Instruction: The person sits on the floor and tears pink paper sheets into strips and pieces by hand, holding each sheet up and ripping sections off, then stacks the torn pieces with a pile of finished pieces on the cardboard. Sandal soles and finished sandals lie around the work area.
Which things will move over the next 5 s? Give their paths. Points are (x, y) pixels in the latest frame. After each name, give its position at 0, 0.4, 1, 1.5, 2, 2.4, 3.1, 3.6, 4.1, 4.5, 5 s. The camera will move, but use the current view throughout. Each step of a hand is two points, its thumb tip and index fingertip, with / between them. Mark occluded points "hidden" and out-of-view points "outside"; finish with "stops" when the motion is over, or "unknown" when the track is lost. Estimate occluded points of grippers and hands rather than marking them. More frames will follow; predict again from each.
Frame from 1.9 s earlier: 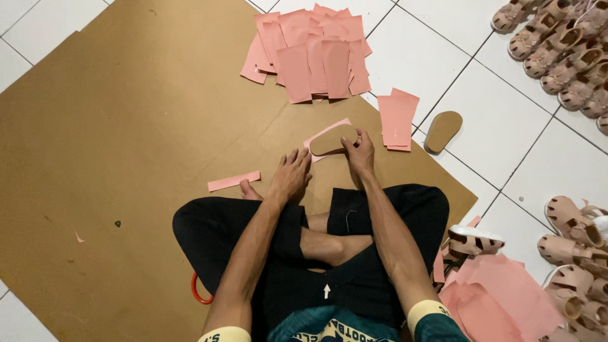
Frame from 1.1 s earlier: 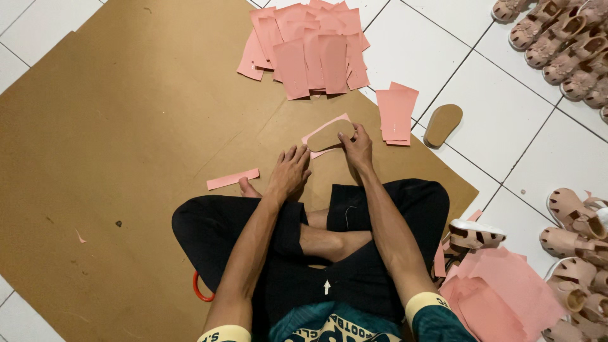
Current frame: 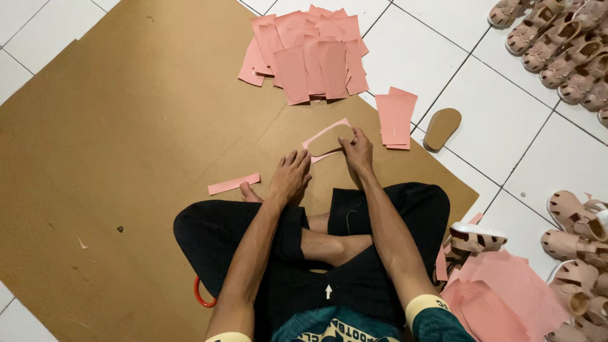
pink sheet: (328, 138) (328, 139) (328, 140) (328, 140) (330, 143) (326, 124) (351, 98) (351, 95) (344, 94) (348, 96) (352, 123)
left hand: (312, 175)/(310, 150) (312, 175)/(310, 149) (311, 176)/(310, 150) (311, 177)/(311, 151) (319, 174)/(311, 151) (312, 149)/(317, 148) (317, 151)/(325, 129) (330, 156)/(331, 138) (328, 156)/(328, 140) (327, 155)/(326, 141) (317, 162)/(315, 152)
right hand: (338, 134)/(347, 126) (338, 134)/(347, 125) (343, 134)/(355, 130) (342, 135)/(355, 132) (339, 140)/(357, 129) (343, 145)/(342, 139) (357, 141)/(354, 132) (361, 141)/(357, 131) (365, 140)/(355, 134) (361, 141)/(357, 128) (378, 120)/(392, 98)

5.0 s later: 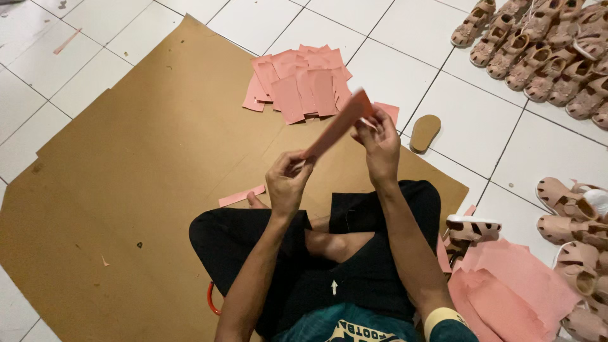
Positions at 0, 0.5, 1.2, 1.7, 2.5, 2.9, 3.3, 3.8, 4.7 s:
pink sheet: (338, 126) (325, 158) (316, 157) (314, 157) (317, 159) stops
brown sandal insole: hidden (326, 161) (352, 154) (327, 157) (320, 160) stops
left hand: (311, 161)/(308, 153) (301, 157)/(306, 160) (298, 151)/(301, 148) (297, 187)/(300, 169) (298, 184)/(299, 171) (298, 183)/(300, 170) (298, 185)/(300, 168) (299, 183)/(301, 169) (297, 188)/(299, 172)
right hand: (360, 121)/(371, 104) (341, 156)/(342, 142) (368, 151)/(372, 141) (339, 143)/(343, 139) (331, 148)/(335, 145) (329, 147)/(333, 143) (328, 147)/(334, 142) (328, 148)/(333, 143) (336, 152)/(345, 146)

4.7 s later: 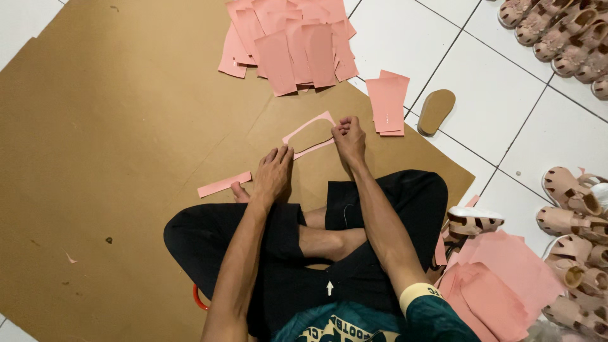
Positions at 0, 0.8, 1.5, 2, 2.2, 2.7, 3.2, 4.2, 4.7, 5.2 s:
pink sheet: (311, 135) (330, 115) (332, 64) (321, 76) (329, 59) (338, 51) (330, 97) (328, 157) (331, 159) (337, 167)
brown sandal insole: (312, 136) hidden hidden outside (338, 38) hidden hidden (336, 104) (331, 102) (326, 100)
left hand: (286, 166)/(289, 148) (298, 143)/(305, 134) (313, 138)/(315, 120) (293, 113)/(295, 100) (301, 124)/(302, 106) (306, 124)/(305, 106) (249, 86)/(243, 44) (319, 155)/(317, 108) (328, 164)/(327, 118) (328, 149)/(323, 118)
right hand: (332, 126)/(342, 119) (338, 110)/(339, 98) (363, 55)/outside (386, 50)/(391, 29) (397, 13)/outside (405, 4)/outside (366, 114)/(372, 89) (350, 123)/(352, 112) (355, 105)/(353, 94) (339, 121)/(357, 90)

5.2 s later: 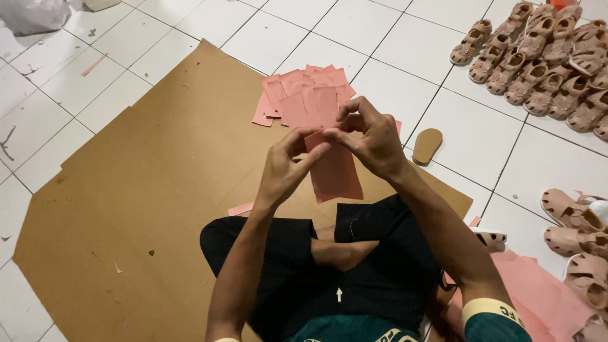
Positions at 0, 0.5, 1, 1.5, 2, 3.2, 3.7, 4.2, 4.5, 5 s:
pink sheet: (333, 166) (323, 121) (320, 112) (320, 93) (320, 92) (325, 91) (326, 92) (331, 99) (332, 128) (325, 175)
left hand: (326, 152)/(322, 132) (300, 152)/(300, 145) (304, 156)/(307, 147) (309, 144)/(314, 141) (312, 147)/(315, 142) (319, 148)/(323, 137) (320, 149)/(324, 140) (323, 153)/(327, 149) (315, 167)/(322, 168) (324, 204)/(321, 182)
right hand: (332, 130)/(344, 110) (353, 109)/(362, 90) (344, 81)/(347, 78) (340, 52)/(342, 49) (340, 47)/(341, 42) (343, 45)/(345, 40) (343, 47)/(345, 41) (345, 55)/(355, 40) (351, 100)/(358, 92) (307, 200)/(316, 177)

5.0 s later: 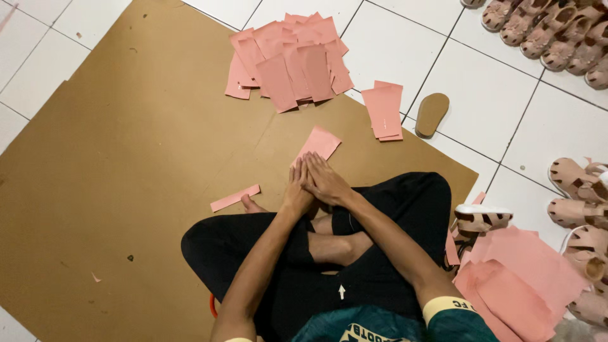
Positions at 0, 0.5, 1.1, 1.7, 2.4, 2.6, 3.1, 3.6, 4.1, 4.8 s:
pink sheet: (316, 150) (310, 154) (318, 153) (317, 153) (322, 164) (316, 148) (321, 148) (316, 148) (314, 154) (316, 149)
left hand: (317, 181)/(312, 157) (326, 193)/(315, 164) (318, 201)/(308, 174) (319, 201)/(308, 172) (313, 154)/(314, 136) (310, 160)/(297, 146) (311, 181)/(307, 158) (319, 171)/(304, 149) (326, 181)/(313, 158) (320, 175)/(305, 153)
right hand: (299, 182)/(307, 153) (306, 149)/(315, 121) (297, 197)/(299, 164) (293, 193)/(296, 163) (392, 137)/(372, 128) (336, 155)/(348, 136) (300, 174)/(310, 141) (345, 134)/(345, 125) (300, 140)/(316, 112) (314, 144)/(334, 117)

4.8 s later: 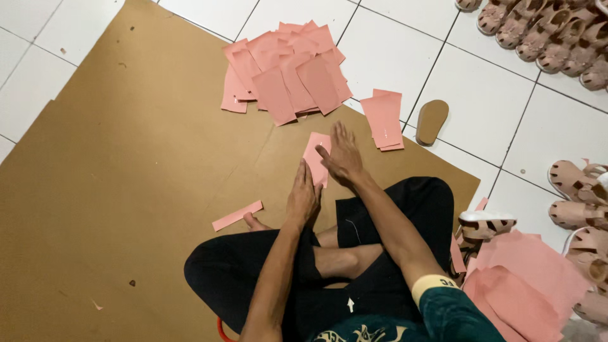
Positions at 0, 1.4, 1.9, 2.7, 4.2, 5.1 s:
pink sheet: (316, 159) (322, 147) (326, 156) (336, 161) (320, 170) (326, 203)
left hand: (321, 184)/(305, 163) (322, 169)/(323, 168) (309, 174)/(306, 159) (320, 194)/(321, 183) (314, 176)/(313, 171) (323, 190)/(320, 181)
right hand: (314, 154)/(333, 126) (355, 176)/(343, 171) (347, 183)/(344, 176) (354, 188)/(350, 183) (346, 178)/(339, 178) (343, 192)/(345, 182)

